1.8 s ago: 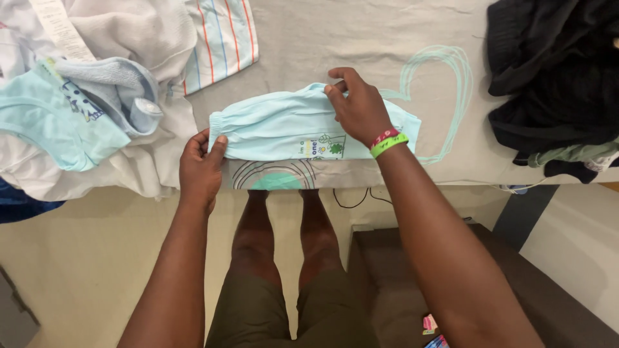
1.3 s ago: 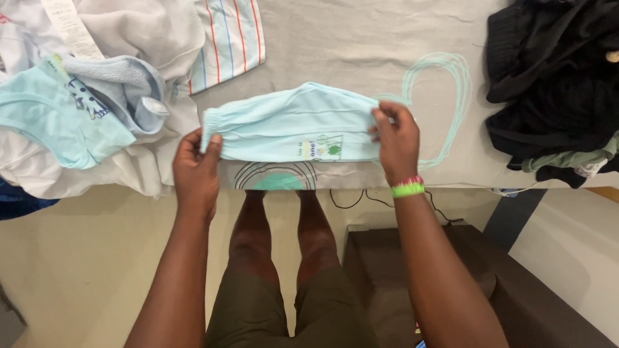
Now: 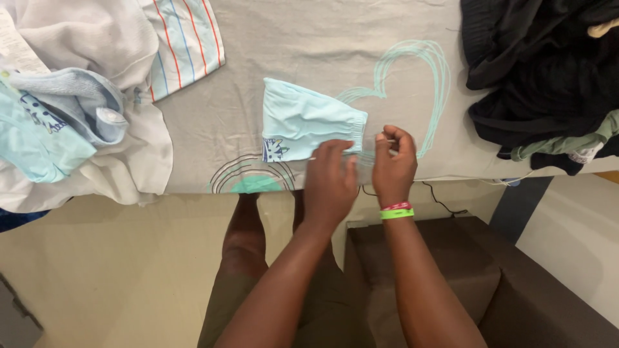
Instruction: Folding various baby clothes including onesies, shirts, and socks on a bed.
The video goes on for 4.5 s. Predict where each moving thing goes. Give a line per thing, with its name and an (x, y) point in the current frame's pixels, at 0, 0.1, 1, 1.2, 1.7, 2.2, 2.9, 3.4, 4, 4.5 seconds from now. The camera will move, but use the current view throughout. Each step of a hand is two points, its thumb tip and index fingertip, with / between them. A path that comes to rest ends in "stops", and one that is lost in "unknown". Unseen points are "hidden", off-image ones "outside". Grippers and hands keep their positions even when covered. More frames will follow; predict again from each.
light blue baby pants: (308, 121) (308, 121) (308, 121) (308, 121) (308, 121) (308, 121) (308, 121) (308, 121) (323, 121) (319, 128)
light blue baby T-shirt: (37, 130) (37, 130) (69, 140) (68, 141) outside (75, 254) (245, 206) (285, 163) (223, 173) (208, 167)
left hand: (353, 160)/(349, 143) (327, 151)/(321, 136) (58, 188)/(50, 189) (64, 188)/(67, 189) outside unknown
right hand: (381, 137)/(387, 129) (364, 136)/(368, 126) (230, 148)/(228, 127) (162, 167)/(152, 144) (333, 129)/(335, 100) (340, 126)/(344, 93) (304, 201)/(305, 180) (360, 160)/(369, 136) (331, 132)/(347, 91) (336, 140)/(344, 124)

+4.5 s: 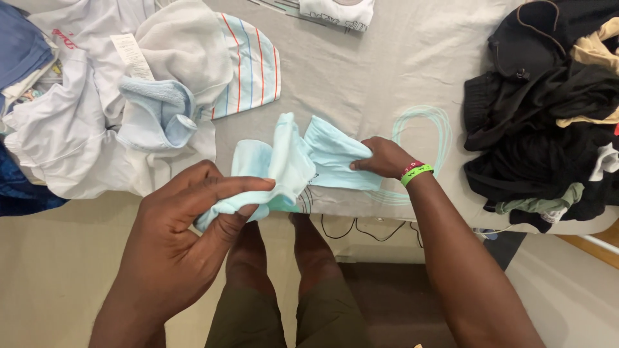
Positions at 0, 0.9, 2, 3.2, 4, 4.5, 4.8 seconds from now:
light blue baby pants: (339, 155) (342, 166) (345, 157) (365, 173) (417, 69) stops
light blue baby T-shirt: (273, 169) (225, 132) (208, 119) (208, 119) (208, 133) (206, 151) (174, 217)
left hand: (250, 210)/(268, 180) (203, 134)/(184, 114) (331, 160)/(323, 146) (351, 161)/(337, 150) (178, 147)/(140, 143) (131, 149)/(123, 140) (176, 151)/(168, 137)
right hand: (352, 167)/(359, 155) (371, 175)/(376, 165) (349, 172)/(354, 158) (369, 175)/(368, 167) (348, 120)/(363, 107) (260, 185)/(256, 174) outside/(87, 337)

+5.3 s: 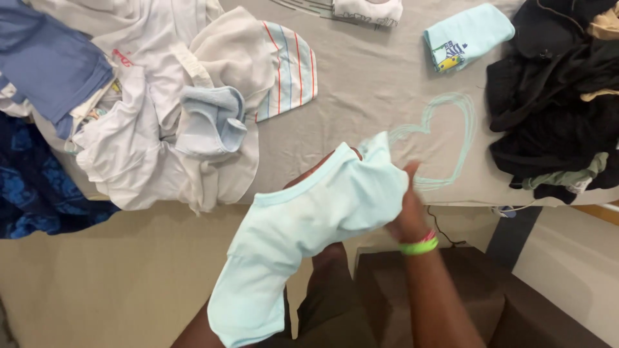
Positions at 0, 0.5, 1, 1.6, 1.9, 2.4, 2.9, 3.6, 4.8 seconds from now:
light blue baby T-shirt: (305, 222) (320, 235) (365, 230) (385, 147) (363, 160) (366, 139) (372, 110) (373, 128) (364, 120)
left hand: (266, 186)/(276, 172) (278, 236)/(306, 236) (296, 218)/(311, 215) (340, 162)/(322, 141) (325, 201)/(312, 192) (337, 104)/(313, 98) (333, 50)/(326, 37) (404, 83)/(395, 84) (359, 68)/(352, 73)
right hand: (426, 159)/(379, 143) (363, 251)/(351, 233) (452, 230)/(433, 218) (459, 167)/(452, 154) (406, 200)/(405, 197) (416, 105)/(429, 101) (443, 65)/(440, 59) (423, 92)/(429, 87) (379, 191)/(383, 181)

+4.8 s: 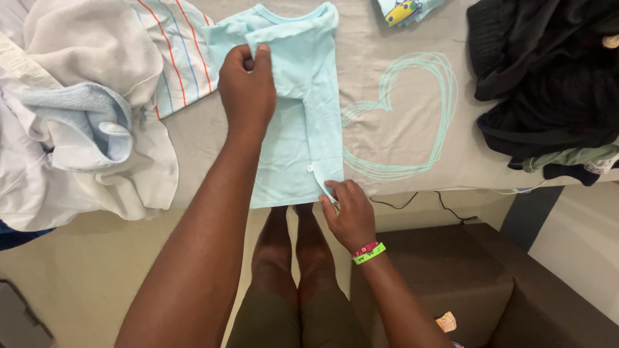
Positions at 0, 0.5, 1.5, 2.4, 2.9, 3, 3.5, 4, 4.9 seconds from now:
light blue baby T-shirt: (295, 111) (296, 113) (301, 107) (297, 109) (291, 111) (291, 111) (271, 115) (278, 112) (304, 106)
left hand: (266, 46)/(264, 53) (264, 57)/(249, 54) (282, 26)/(266, 32) (310, 76)/(295, 65) (264, 103)/(248, 94) (245, 103)/(223, 93) (244, 107)/(219, 80) (253, 128)/(229, 106) (311, 199)/(301, 187)
right hand: (324, 196)/(329, 184) (338, 156)/(342, 148) (322, 149)/(320, 124) (320, 151)/(319, 128) (318, 149)/(320, 129) (312, 141)/(313, 122) (238, 65)/(265, 52) (247, 53)/(246, 37) (316, 53)/(318, 51)

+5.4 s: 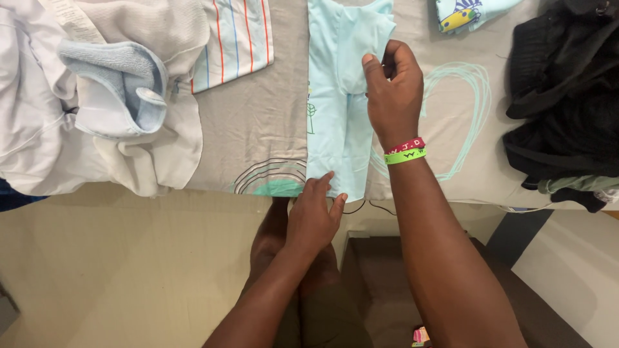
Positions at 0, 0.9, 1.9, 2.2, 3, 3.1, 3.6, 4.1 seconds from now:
light blue baby T-shirt: (340, 100) (341, 98) (342, 116) (341, 115) (339, 119) (339, 119) (341, 116) (339, 110)
left hand: (343, 197)/(330, 174) (318, 40)/(302, 18) (321, 216)/(329, 203) (319, 211)/(330, 197) (326, 198)/(328, 191) (328, 190)/(329, 182) (327, 220)/(327, 182) (321, 182)/(319, 169)
right hand: (367, 56)/(372, 54) (342, 106)/(349, 90) (352, 214)/(352, 204) (347, 215)/(347, 200) (353, 200)/(353, 193) (356, 191)/(356, 185) (354, 192)/(354, 185) (349, 198)/(355, 159)

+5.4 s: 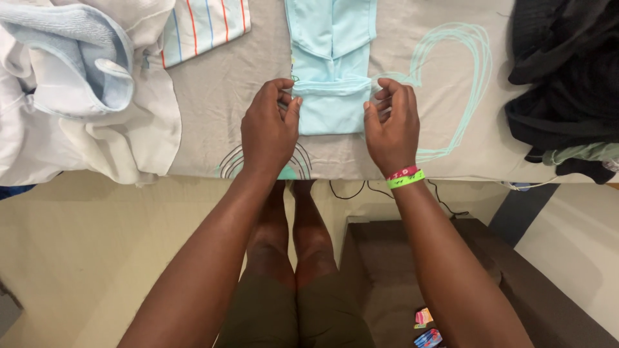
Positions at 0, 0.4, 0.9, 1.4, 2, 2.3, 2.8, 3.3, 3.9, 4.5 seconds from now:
light blue baby T-shirt: (332, 63) (330, 65) (328, 72) (319, 127) (319, 101) (323, 106) (322, 123) (323, 123) (320, 123) (326, 121)
left hand: (300, 100)/(289, 86) (310, 144)/(316, 132) (303, 147)/(306, 137) (297, 197)/(298, 184) (295, 124)/(290, 122) (297, 153)/(294, 142) (294, 180)/(297, 162) (305, 179)/(302, 156) (318, 176)/(319, 165) (300, 163)/(282, 152)
right hand: (366, 107)/(378, 87) (346, 141)/(340, 123) (341, 146)/(342, 118) (348, 195)/(340, 182) (345, 122)/(351, 109) (356, 150)/(357, 137) (355, 178)/(352, 160) (341, 177)/(345, 164) (344, 178)/(343, 167) (352, 149)/(355, 143)

